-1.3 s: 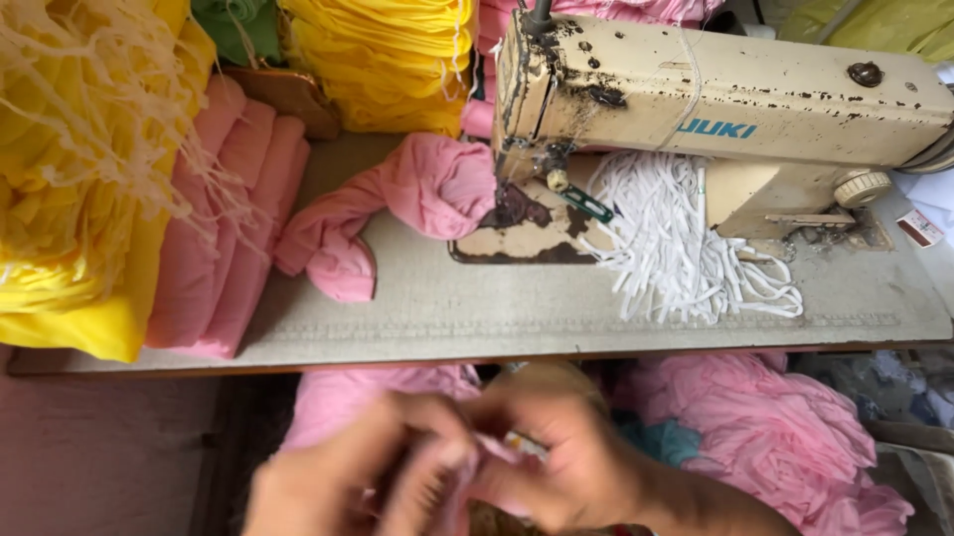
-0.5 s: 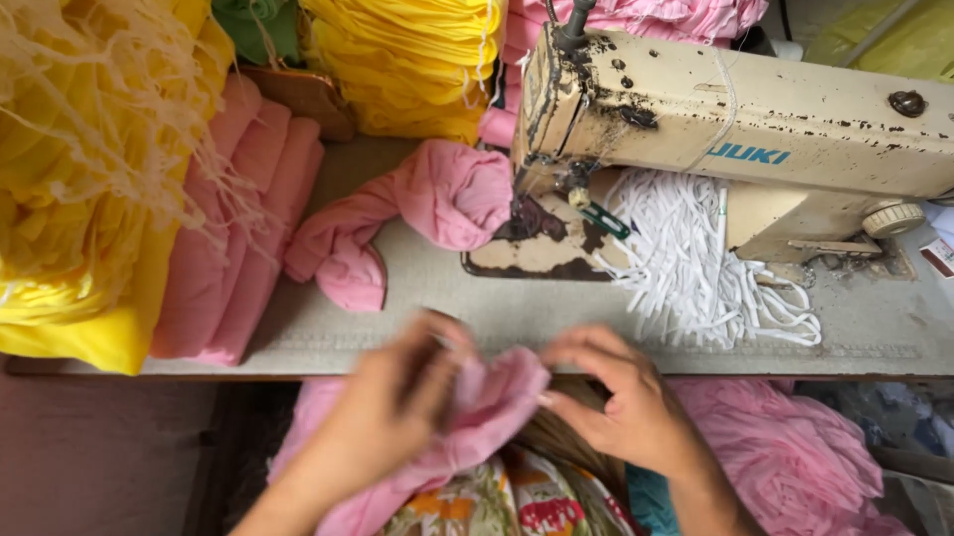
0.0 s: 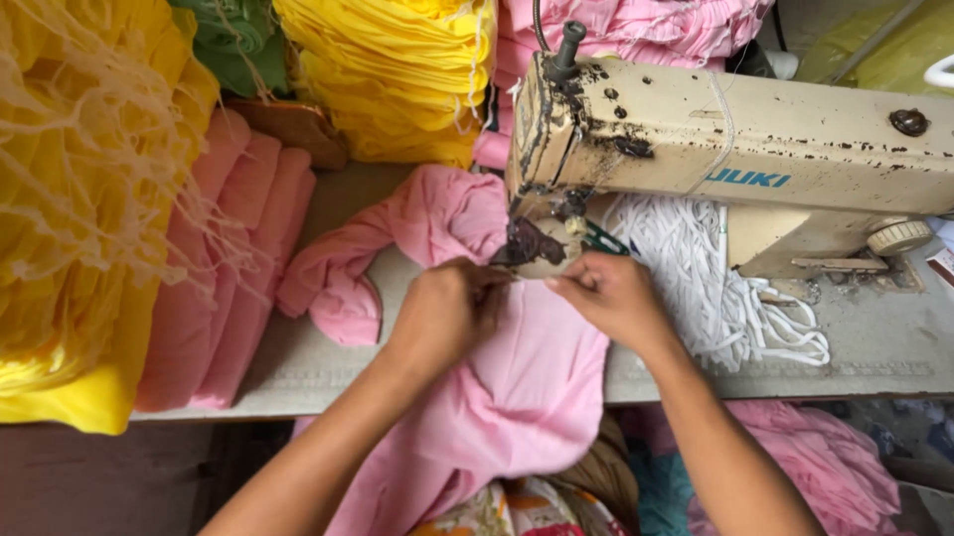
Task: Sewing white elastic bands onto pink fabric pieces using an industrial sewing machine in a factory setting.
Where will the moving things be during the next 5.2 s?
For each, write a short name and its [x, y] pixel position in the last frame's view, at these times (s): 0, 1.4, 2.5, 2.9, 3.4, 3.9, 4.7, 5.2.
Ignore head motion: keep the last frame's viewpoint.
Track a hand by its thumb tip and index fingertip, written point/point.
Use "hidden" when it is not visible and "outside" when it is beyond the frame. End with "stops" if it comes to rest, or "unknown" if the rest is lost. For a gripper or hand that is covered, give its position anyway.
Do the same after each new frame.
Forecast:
pink fabric piece: [499, 395] [492, 335] [491, 348] [491, 348] [491, 348] [491, 374] [500, 378] [498, 368]
white elastic band: hidden [593, 342] [473, 323] [493, 374] [500, 392] [514, 331] [513, 329] [514, 302]
left hand: [502, 291]/[509, 281] [503, 387]/[503, 363] [288, 317]/[295, 311] [402, 334]/[397, 312] [498, 360]/[500, 320] [498, 265]/[503, 256] [504, 260]/[503, 242] [483, 261]/[503, 251]
right hand: [555, 284]/[561, 279] [552, 341]/[551, 332] [624, 342]/[622, 328] [615, 327]/[609, 323] [496, 361]/[504, 350] [521, 268]/[514, 260] [519, 258]/[515, 245] [545, 268]/[519, 267]

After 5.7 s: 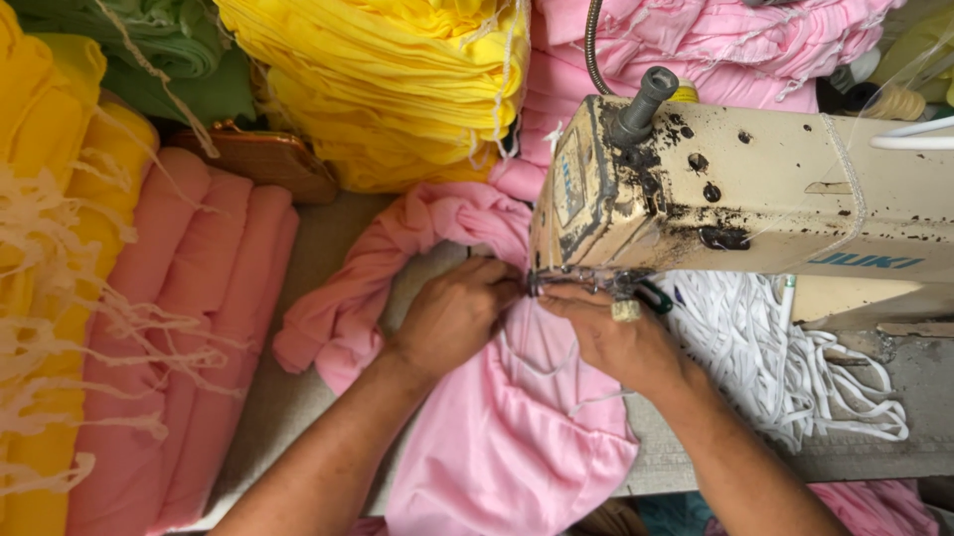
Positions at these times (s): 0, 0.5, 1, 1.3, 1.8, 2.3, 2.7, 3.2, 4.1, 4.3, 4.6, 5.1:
pink fabric piece: [514, 439] [534, 428] [528, 424] [477, 410] [466, 400] [470, 409] [466, 376] [445, 391] [432, 403] [422, 380] [417, 366] [433, 344]
white elastic band: [540, 369] [577, 312] [576, 312] [550, 321] [524, 333] [533, 345] [513, 351] [513, 351] hidden hidden hidden hidden
green thread snips: [651, 295] [651, 295] [651, 295] [638, 293] [591, 294] [604, 300] [712, 344] stops
left hand: [507, 306]/[521, 298] [581, 334]/[554, 265] [574, 342]/[553, 278] [530, 328]/[543, 295] [526, 317]/[547, 310] [532, 336]/[564, 318] [502, 505]/[482, 476] [397, 385]/[431, 340] outside/[527, 529] [513, 417]/[507, 399] [508, 403]/[536, 375] [480, 304]/[507, 283]
right hand: [574, 316]/[540, 306] [920, 307]/[929, 305] [854, 299]/[859, 316] [627, 293]/[632, 275] [591, 307]/[619, 300] [597, 311]/[614, 304] [629, 374]/[626, 334] [483, 535]/[501, 526] [559, 515]/[535, 491] [538, 512]/[526, 511] [541, 481]/[530, 476] [540, 346]/[527, 342]

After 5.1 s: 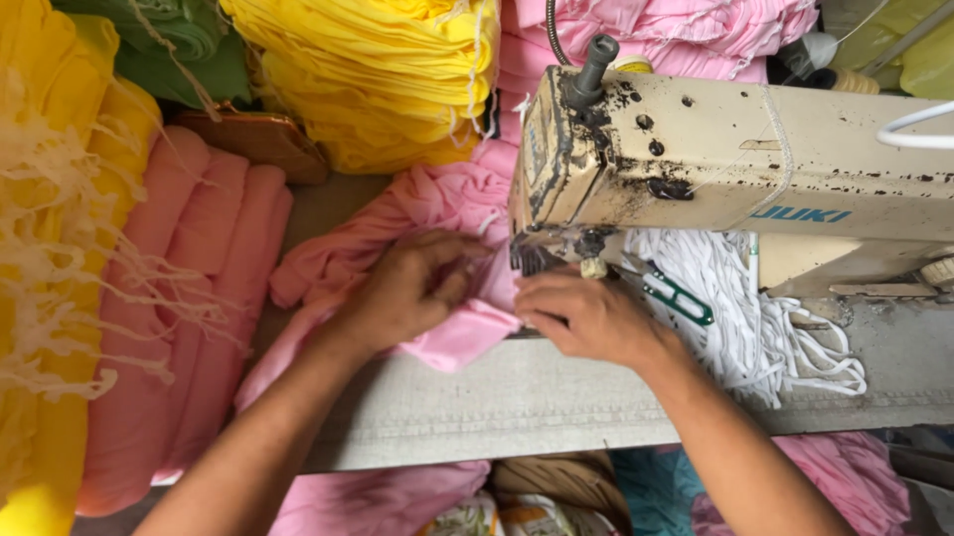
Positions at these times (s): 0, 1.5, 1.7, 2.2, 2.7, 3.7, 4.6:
pink fabric piece: [425, 320] [413, 357] [404, 342] [433, 278] [417, 315] [418, 357] [443, 288]
left hand: [466, 274]/[490, 256] [528, 432]/[459, 451] [483, 391]/[527, 354] [479, 300]/[495, 286] [542, 431]/[526, 403] [541, 437]/[464, 452] [460, 344]/[478, 325]
right hand: [524, 319]/[512, 315] [531, 468]/[514, 459] [527, 456]/[510, 454] [530, 341]/[511, 344] [514, 426]/[527, 423] [535, 467]/[522, 458] [528, 326]/[509, 322]

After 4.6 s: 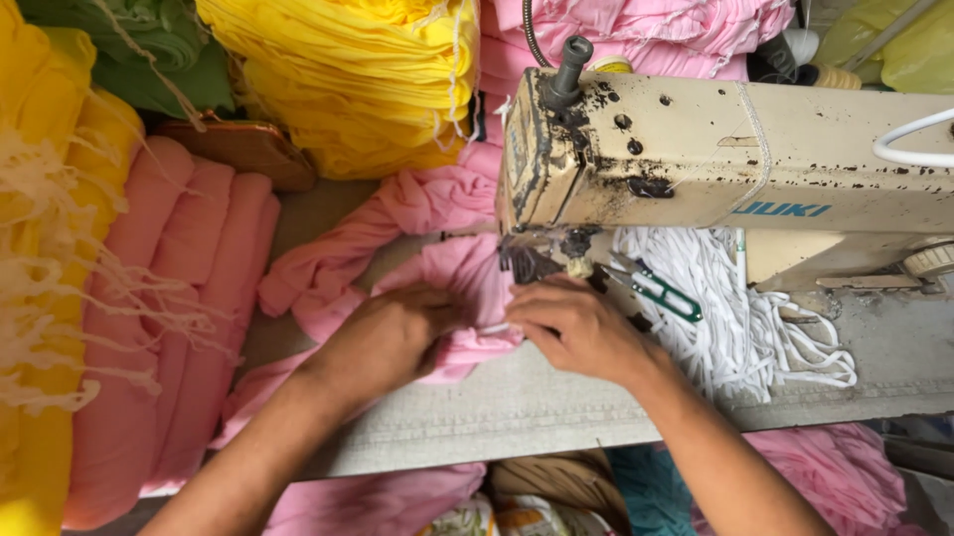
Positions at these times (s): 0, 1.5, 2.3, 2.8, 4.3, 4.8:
pink fabric piece: [432, 290] [387, 333] [396, 361] [375, 321] [383, 270] [383, 270]
left hand: [450, 345]/[468, 326] [489, 318]/[515, 293] [481, 382]/[525, 349] [493, 325]/[510, 302] unknown
right hand: [519, 326]/[499, 323] [513, 406]/[505, 403] [533, 480]/[515, 477] [512, 401]/[500, 401] [506, 519]/[497, 513] [462, 457]/[466, 433]

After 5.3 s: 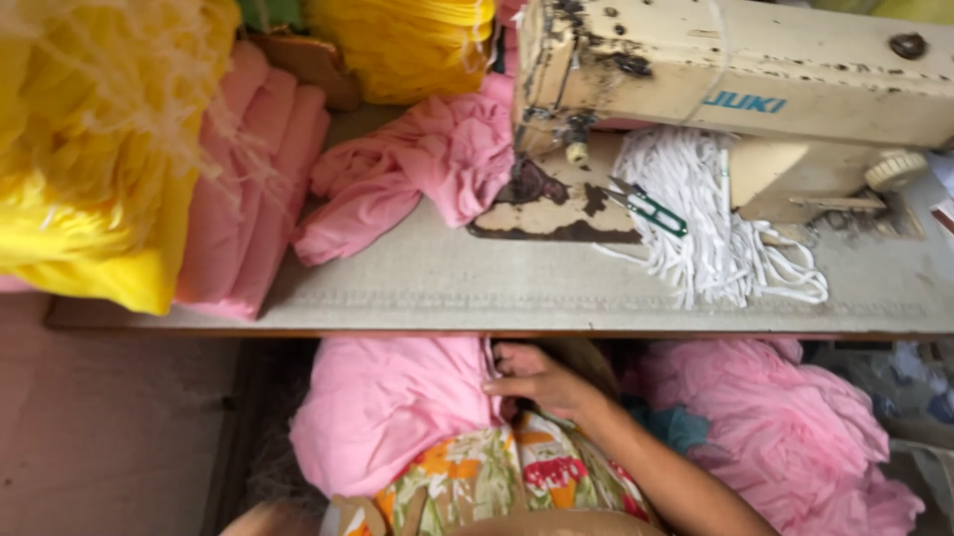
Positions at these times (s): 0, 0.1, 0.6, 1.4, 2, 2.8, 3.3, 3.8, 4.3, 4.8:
pink fabric piece: [414, 171] [414, 171] [414, 171] [414, 171] [392, 150] [406, 162] stops
pink fabric piece: [410, 399] [403, 383] [406, 399] [486, 335] [504, 273] [507, 279] [502, 269] stops
white elastic band: hidden hidden hidden hidden hidden hidden hidden hidden [561, 283] [485, 257]
green thread snips: [650, 208] [650, 208] [650, 208] [650, 208] [604, 193] [627, 196] [568, 242] [664, 189] [646, 193] [646, 193]
left hand: [450, 490]/[445, 478] [458, 430]/[453, 423] [330, 375]/[342, 372] [493, 220]/[500, 209] [483, 149]/[486, 150] [465, 285]/[462, 277] [456, 372]/[465, 371] [567, 393]/[592, 378] [523, 316]/[526, 281] [333, 252]/[334, 248]
right hand: [483, 393]/[478, 370] [480, 398]/[475, 374] [495, 383]/[498, 356] [545, 222]/[557, 226] [580, 191]/[586, 183] [620, 197]/[619, 178] [554, 243]/[557, 223] [647, 192]/[664, 154] [563, 285]/[564, 282] [584, 271]/[578, 257]

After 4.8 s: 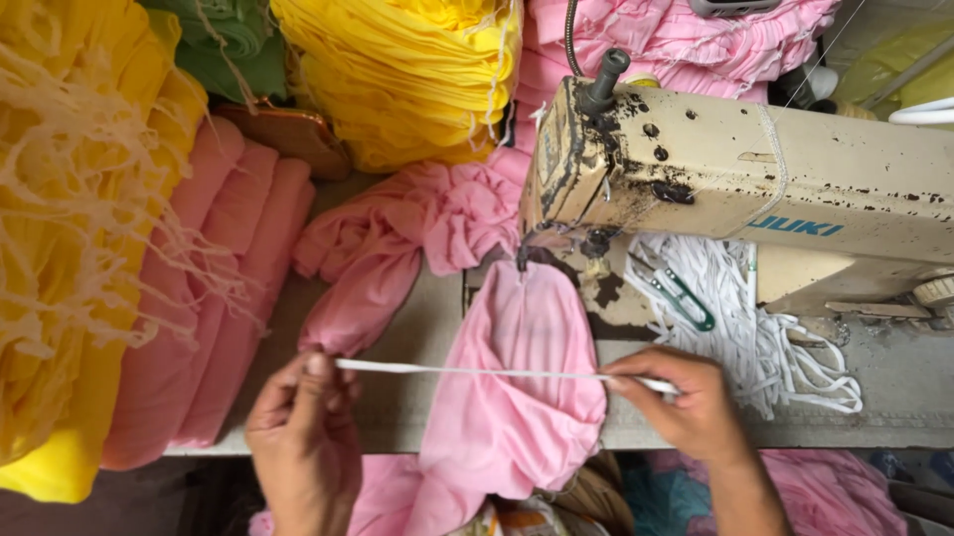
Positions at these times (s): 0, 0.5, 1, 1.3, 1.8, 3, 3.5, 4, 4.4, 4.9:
pink fabric piece: [514, 387] [514, 387] [514, 387] [514, 387] [518, 397] [526, 395] [519, 389] [527, 389] [538, 391] [512, 393]
white elastic band: [499, 372] [508, 372] [525, 436] [520, 433] [524, 318] [530, 337] [538, 325] [549, 313] hidden hidden
left hand: [322, 367]/[323, 359] [330, 344]/[341, 339] [517, 388]/[522, 356] [518, 388]/[524, 350] [526, 285]/[529, 274] [505, 298]/[528, 289] [509, 285]/[514, 274] [522, 284]/[534, 270] [580, 308]/[541, 248] [552, 307]/[552, 271]
right hand: [610, 387]/[604, 371] [671, 343]/[665, 326] [523, 395]/[525, 383] [519, 386]/[526, 372] [546, 285]/[539, 276] [569, 301]/[543, 305] [561, 291]/[530, 282] [620, 293]/[614, 271] [848, 323]/[842, 305] [669, 286]/[666, 267]

